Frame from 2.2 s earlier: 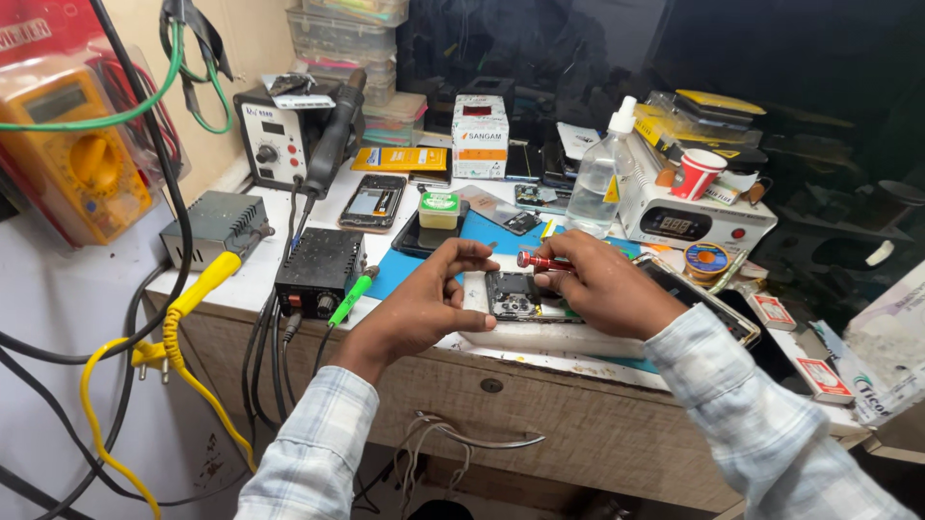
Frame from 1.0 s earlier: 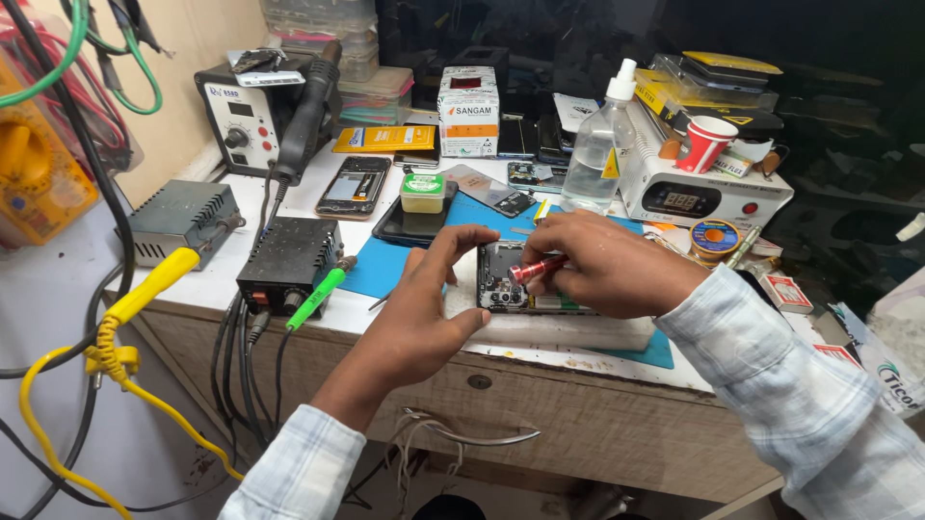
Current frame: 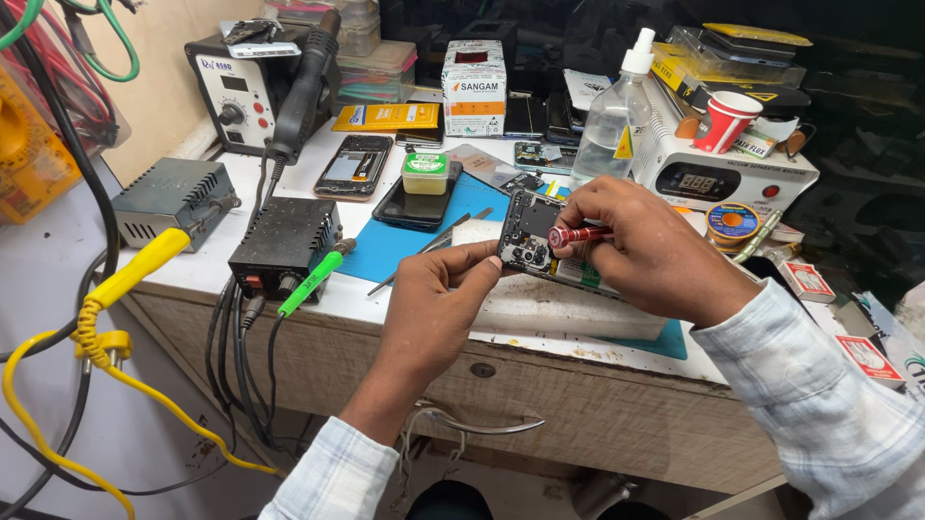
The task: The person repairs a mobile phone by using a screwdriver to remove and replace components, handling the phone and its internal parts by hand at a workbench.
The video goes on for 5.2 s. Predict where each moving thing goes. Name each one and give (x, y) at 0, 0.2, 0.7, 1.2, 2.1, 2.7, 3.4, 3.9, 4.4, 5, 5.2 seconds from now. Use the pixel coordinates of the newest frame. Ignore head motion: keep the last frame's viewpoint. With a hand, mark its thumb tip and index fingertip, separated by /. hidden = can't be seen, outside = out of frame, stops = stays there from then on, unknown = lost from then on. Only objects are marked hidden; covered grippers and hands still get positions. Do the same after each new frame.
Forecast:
red precision screwdriver: (581, 235) (581, 239) (580, 246) (577, 255) (672, 214) (672, 228) (669, 245) (665, 268) (607, 217) (605, 217) (599, 238)
opened phone with exposed internals: (569, 251) (569, 254) (571, 253) (571, 254) (587, 205) (589, 214) (585, 217) (592, 214) (581, 247) stops
left hand: (498, 262)/(508, 249) (499, 258)/(509, 247) (499, 263)/(513, 249) (498, 265)/(512, 255) (580, 224)/(570, 178) (608, 233)/(603, 162) (603, 235)/(590, 174) (607, 216)/(590, 170) (501, 224)/(516, 187) (531, 276)/(512, 195) (528, 271)/(515, 203)
right hand: (590, 247)/(565, 236) (596, 247)/(567, 236) (595, 253)/(569, 236) (590, 257)/(568, 242) (602, 209)/(605, 209) (596, 221)/(595, 230) (590, 228)/(589, 226) (592, 239)/(601, 243) (595, 230)/(590, 236) (589, 231)/(581, 232) (602, 242)/(582, 235)

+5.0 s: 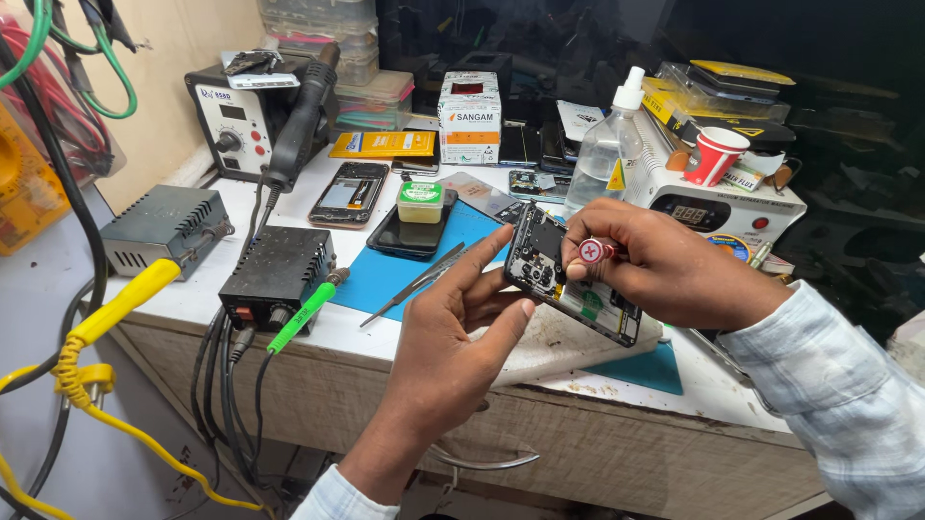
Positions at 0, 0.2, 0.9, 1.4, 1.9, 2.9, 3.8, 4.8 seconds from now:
red precision screwdriver: (598, 251) (592, 271) (567, 259) (538, 254) (536, 268) (524, 279) (532, 221) (530, 246)
opened phone with exposed internals: (572, 280) (569, 283) (562, 290) (553, 283) (554, 293) (546, 299) (554, 297) (554, 297)
left hand: (525, 312)/(506, 230) (522, 306)/(509, 237) (515, 311)/(487, 246) (547, 374)/(439, 242) (520, 387)/(452, 234) (472, 321)/(471, 266) (459, 302)/(465, 266) (457, 302)/(465, 272)
right hand: (582, 264)/(575, 266) (596, 275)/(576, 269) (561, 272)/(555, 273) (533, 275)/(528, 262) (542, 284)/(525, 274) (509, 299)/(511, 298) (522, 228)/(558, 175) (509, 253)/(558, 210)

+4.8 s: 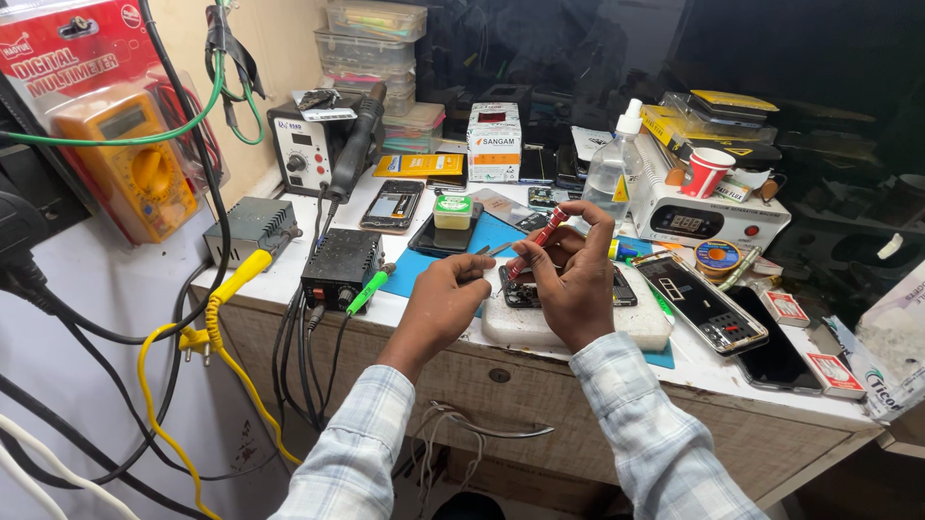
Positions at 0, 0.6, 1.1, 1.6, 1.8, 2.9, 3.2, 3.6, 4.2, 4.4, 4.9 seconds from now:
red precision screwdriver: (541, 238) (553, 235) (553, 235) (549, 236) (542, 234) (537, 233) (534, 234) (525, 232) (527, 230) (531, 230) (519, 232)
right hand: (524, 244)/(561, 210) (535, 235)/(578, 205) (537, 229)/(576, 203) (534, 230)/(573, 203) (524, 237)/(560, 196) (524, 241)/(555, 197) (521, 244)/(551, 198) (516, 241)/(538, 193) (508, 249)/(541, 198) (512, 250)/(546, 196) (500, 257)/(527, 197)

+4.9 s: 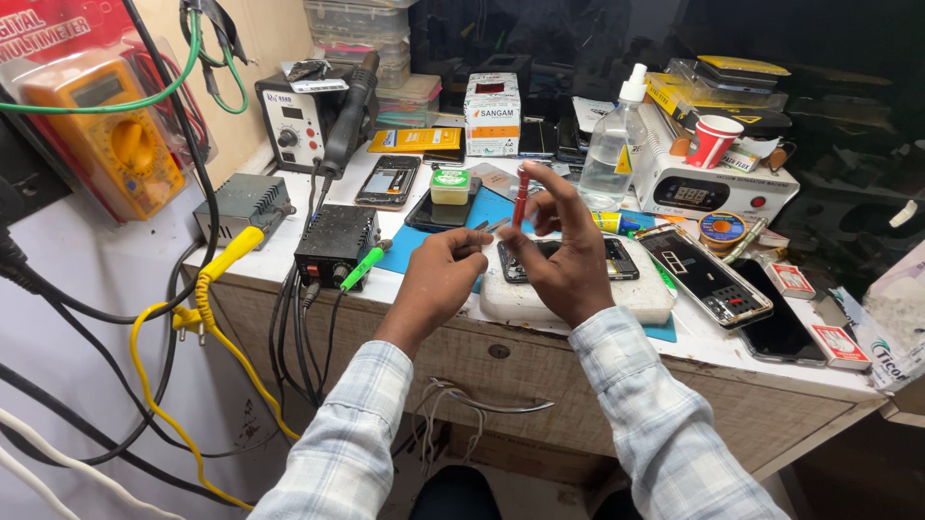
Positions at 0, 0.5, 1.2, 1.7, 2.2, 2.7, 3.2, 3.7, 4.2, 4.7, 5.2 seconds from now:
red precision screwdriver: (519, 207) (521, 205) (523, 205) (587, 188) (657, 204) (725, 234) (735, 276) (724, 289) (685, 228) (554, 240) (559, 243)
opened phone with exposed internals: (567, 260) (567, 260) (567, 260) (554, 263) (558, 266) (566, 268) (566, 264) (565, 262) (562, 261) (549, 261) (546, 252)
left hand: (482, 260)/(488, 241) (480, 260)/(486, 242) (485, 268)/(490, 240) (513, 287)/(485, 244) (521, 292)/(493, 250) (511, 288)/(490, 249) (508, 283)/(487, 247) (510, 279)/(490, 247) (509, 277)/(490, 245) (524, 287)/(496, 240) (525, 291)/(505, 221)
right hand: (498, 234)/(527, 170) (506, 226)/(535, 163) (508, 224)/(536, 167) (574, 196)/(627, 155) (646, 209)/(653, 186) (723, 247)/(723, 240) (720, 300)/(719, 285) (719, 309)/(724, 294) (677, 249)/(686, 260) (558, 256)/(554, 252) (582, 266)/(556, 247)

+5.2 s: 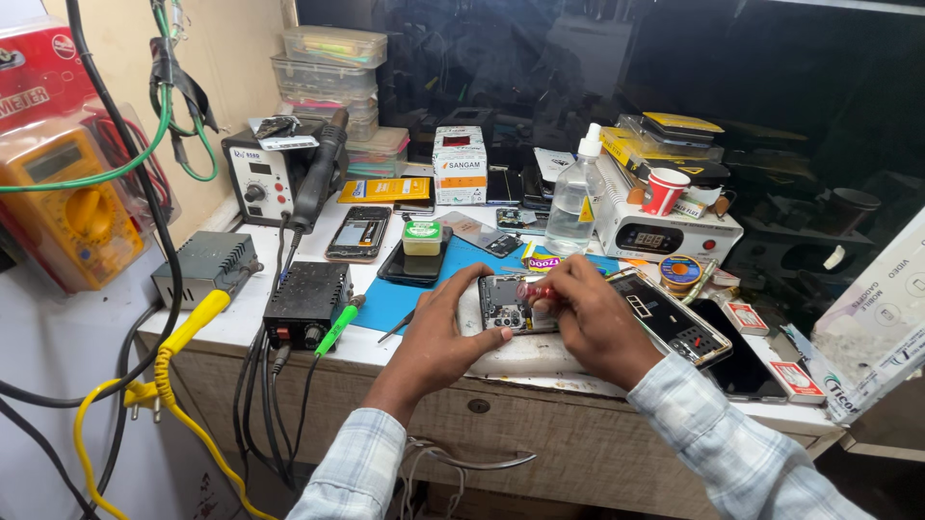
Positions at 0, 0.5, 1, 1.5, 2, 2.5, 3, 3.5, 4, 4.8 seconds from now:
red precision screwdriver: (541, 292) (539, 241) (532, 265) (529, 265) (498, 268) (497, 271) (507, 216) (518, 241) (509, 244) (512, 245)
left hand: (510, 341)/(486, 270) (509, 341)/(489, 272) (510, 343)/(491, 273) (510, 342)/(491, 272) (509, 341)/(477, 269) (509, 341)/(480, 273) (512, 340)/(479, 288) stops
right hand: (564, 313)/(538, 296) (529, 249)/(539, 246) (527, 275)/(534, 265) (523, 272)/(522, 262) (491, 279)/(493, 268) (484, 285)/(492, 275) (511, 234)/(500, 222) (503, 247)/(539, 211) (496, 251)/(527, 214) (496, 249)/(532, 215)

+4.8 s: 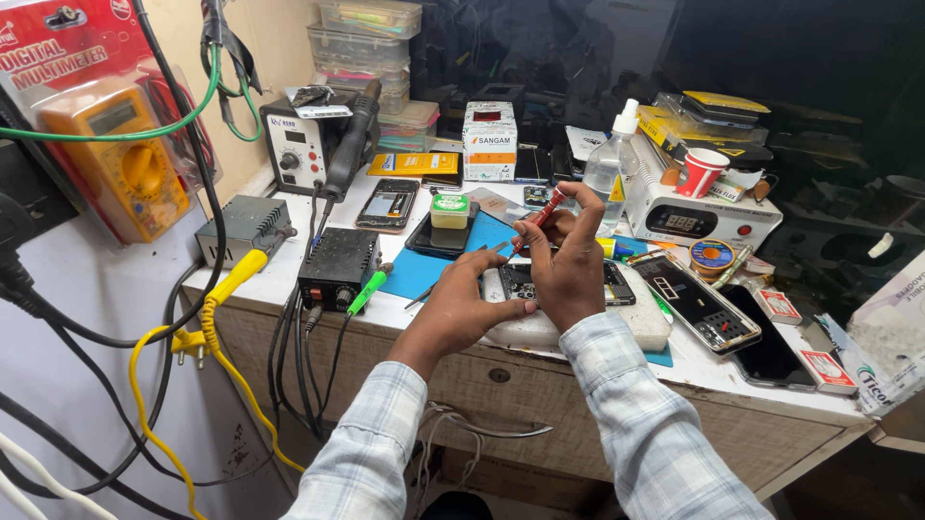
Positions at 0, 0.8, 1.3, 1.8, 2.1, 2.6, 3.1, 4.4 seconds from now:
red precision screwdriver: (539, 220) (509, 214) (511, 217) (685, 184) (731, 265) (655, 261) (646, 255) (555, 286)
left hand: (533, 313)/(504, 263) (533, 309)/(501, 260) (530, 311)/(502, 264) (528, 312)/(497, 265) (525, 314)/(493, 269) (529, 312)/(495, 267) (514, 314)/(496, 266) (517, 315)/(498, 264)
right hand: (523, 223)/(561, 190) (501, 234)/(517, 175) (498, 241)/(524, 181) (687, 210)/(675, 190) (715, 283)/(711, 271) (645, 277)/(655, 271) (648, 268)/(655, 263) (555, 303)/(560, 289)

